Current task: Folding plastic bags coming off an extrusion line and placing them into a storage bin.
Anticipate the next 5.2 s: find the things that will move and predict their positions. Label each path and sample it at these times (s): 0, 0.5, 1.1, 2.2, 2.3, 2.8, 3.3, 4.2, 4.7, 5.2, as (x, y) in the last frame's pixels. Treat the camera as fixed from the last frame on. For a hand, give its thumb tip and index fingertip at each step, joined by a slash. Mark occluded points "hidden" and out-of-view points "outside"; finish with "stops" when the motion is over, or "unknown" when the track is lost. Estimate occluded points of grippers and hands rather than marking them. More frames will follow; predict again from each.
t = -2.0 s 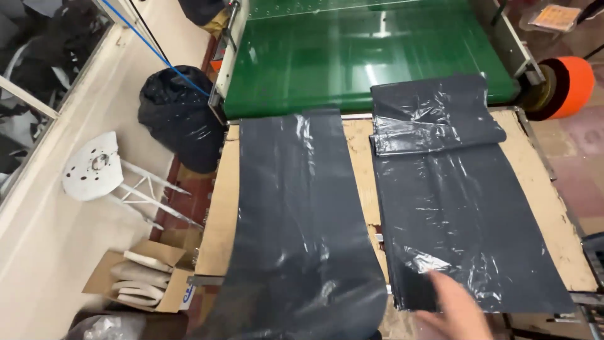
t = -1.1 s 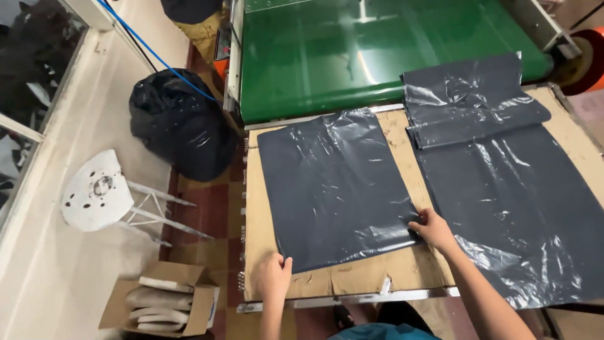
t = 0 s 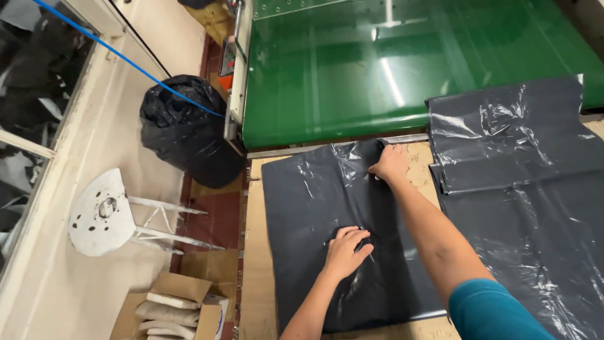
black plastic bag bundle: (344, 236) (347, 242) (341, 270) (334, 267) (339, 266) (352, 277) (324, 284) stops
black plastic bag bundle: (524, 203) (524, 203) (524, 203) (524, 203) (524, 203) (524, 203) (508, 224) (483, 213) (527, 247) (561, 308)
left hand: (370, 245)/(368, 234) (302, 210)/(331, 210) (279, 243)/(261, 234) (300, 332)/(286, 300) (295, 334)/(289, 323) (289, 267)/(297, 268) (326, 297)/(315, 278) outside outside outside
right hand: (368, 170)/(390, 149) (373, 190)/(376, 168) (426, 282)/(409, 278) (384, 289)/(394, 260) (362, 312)/(363, 281) (382, 327)/(370, 321) (565, 333)/(564, 326) outside outside outside

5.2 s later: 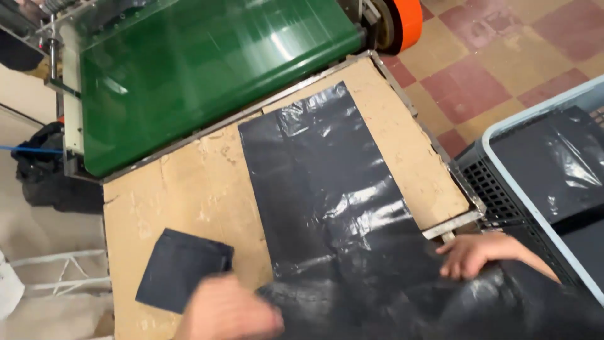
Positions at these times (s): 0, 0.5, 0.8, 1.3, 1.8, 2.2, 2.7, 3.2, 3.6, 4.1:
black plastic bag bundle: (340, 217) (312, 166) (304, 158) (295, 143) (293, 168) (317, 194) (313, 192) (309, 192) (307, 187) (307, 200)
left hand: (271, 323)/(279, 326) (249, 141)/(245, 146) (244, 129)/(236, 131) (304, 145)/(297, 137) (251, 181)/(272, 178) (262, 208)/(252, 198) (339, 222)/(330, 201) (316, 195)/(305, 176) (318, 198)/(293, 171) (302, 265)/(295, 245)
right hand: (553, 304)/(469, 284) (351, 122)/(358, 124) (357, 112)/(364, 112) (332, 100)/(342, 93) (376, 192)/(370, 187) (400, 214)/(392, 209) (314, 237)/(315, 201) (299, 198)/(303, 171) (310, 188)/(315, 158) (331, 211)/(330, 186)

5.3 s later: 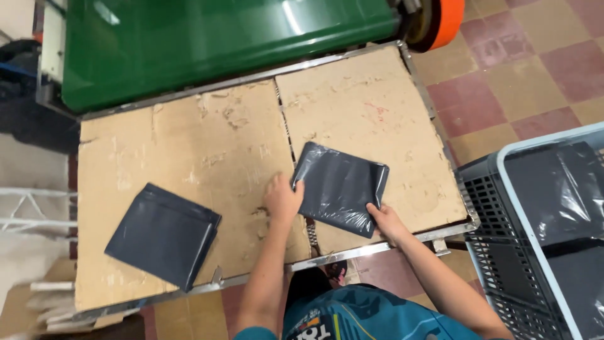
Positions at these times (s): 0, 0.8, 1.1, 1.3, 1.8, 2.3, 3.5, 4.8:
black plastic bag bundle: (340, 189) (183, 239) (169, 234) (173, 232) (150, 239) (154, 233) outside outside
left hand: (300, 182)/(287, 182) (129, 235)/(115, 239) (128, 224)/(120, 229) (134, 219)/(125, 223) (124, 215)/(116, 216) (141, 213)/(117, 202) (465, 291)/(467, 292) (478, 294)/(475, 289)
right hand: (365, 203)/(367, 214) (224, 238)/(230, 222) (206, 229)/(210, 229) (205, 228)/(210, 228) (176, 242)/(171, 222) (154, 301)/(122, 279) outside outside

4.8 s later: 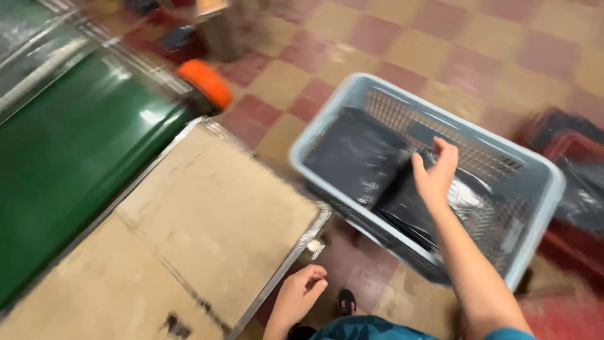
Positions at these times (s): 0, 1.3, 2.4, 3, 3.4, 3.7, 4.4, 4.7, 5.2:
black plastic bag bundle: outside outside (171, 261) (192, 230) stops
left hand: (324, 282)/(326, 276) outside/(0, 309) outside outside outside outside outside outside outside
right hand: (418, 156)/(434, 140) (129, 163)/(147, 171) outside (113, 338)/(119, 330) outside/(144, 324) outside/(145, 335) outside outside outside

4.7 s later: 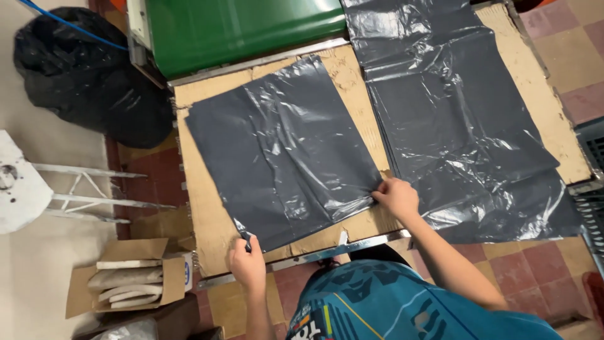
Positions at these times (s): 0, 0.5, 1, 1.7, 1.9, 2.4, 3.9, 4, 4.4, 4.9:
black plastic bag bundle: (283, 156) (286, 157) (288, 160) (306, 188) (304, 194) (305, 190) (315, 190) (318, 189) (288, 196) (279, 196)
left hand: (252, 238)/(250, 250) (290, 225)/(280, 207) (305, 174)/(289, 152) (218, 159)/(256, 153) (204, 185)/(233, 180) (277, 176)/(269, 163) (271, 186)/(285, 191) (278, 198)/(275, 193) (297, 195)/(285, 178) (433, 192)/(424, 175)
right hand: (376, 195)/(383, 200) (338, 205)/(334, 195) (304, 105)/(291, 85) (333, 128)/(331, 117) (365, 183)/(363, 185) (310, 197)/(306, 168) (345, 216)/(339, 218) (350, 208)/(344, 210) (501, 162)/(509, 155) (539, 160)/(544, 141)

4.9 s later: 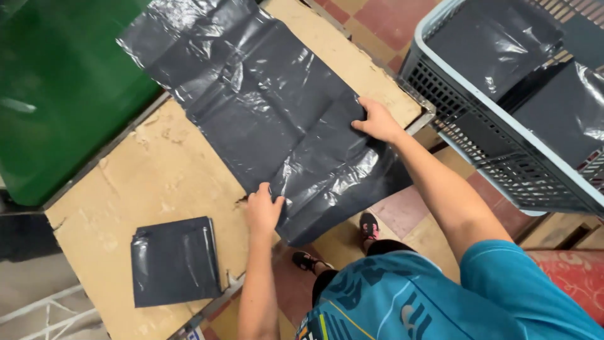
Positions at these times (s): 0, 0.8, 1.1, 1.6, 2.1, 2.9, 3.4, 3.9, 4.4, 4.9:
black plastic bag bundle: (283, 118) (281, 118) (278, 116) (282, 142) (289, 140) (282, 138) (271, 134) (300, 158) stops
left hand: (282, 199)/(268, 188) (297, 241)/(286, 242) (303, 230)/(309, 238) (301, 256)/(262, 246) (193, 219)/(195, 212) (210, 136)/(194, 124) (231, 109)/(245, 107) (207, 171)/(224, 164) (247, 189)/(218, 192) (283, 174)/(254, 164)
right hand: (352, 126)/(349, 107) (411, 139)/(416, 134) (388, 146)/(405, 130) (385, 159)/(390, 153) (400, 83)/(389, 75) (256, 58)/(268, 39) (234, 49)/(238, 46) (339, 120)/(332, 118) (358, 134)/(342, 120) (299, 156)/(289, 125)

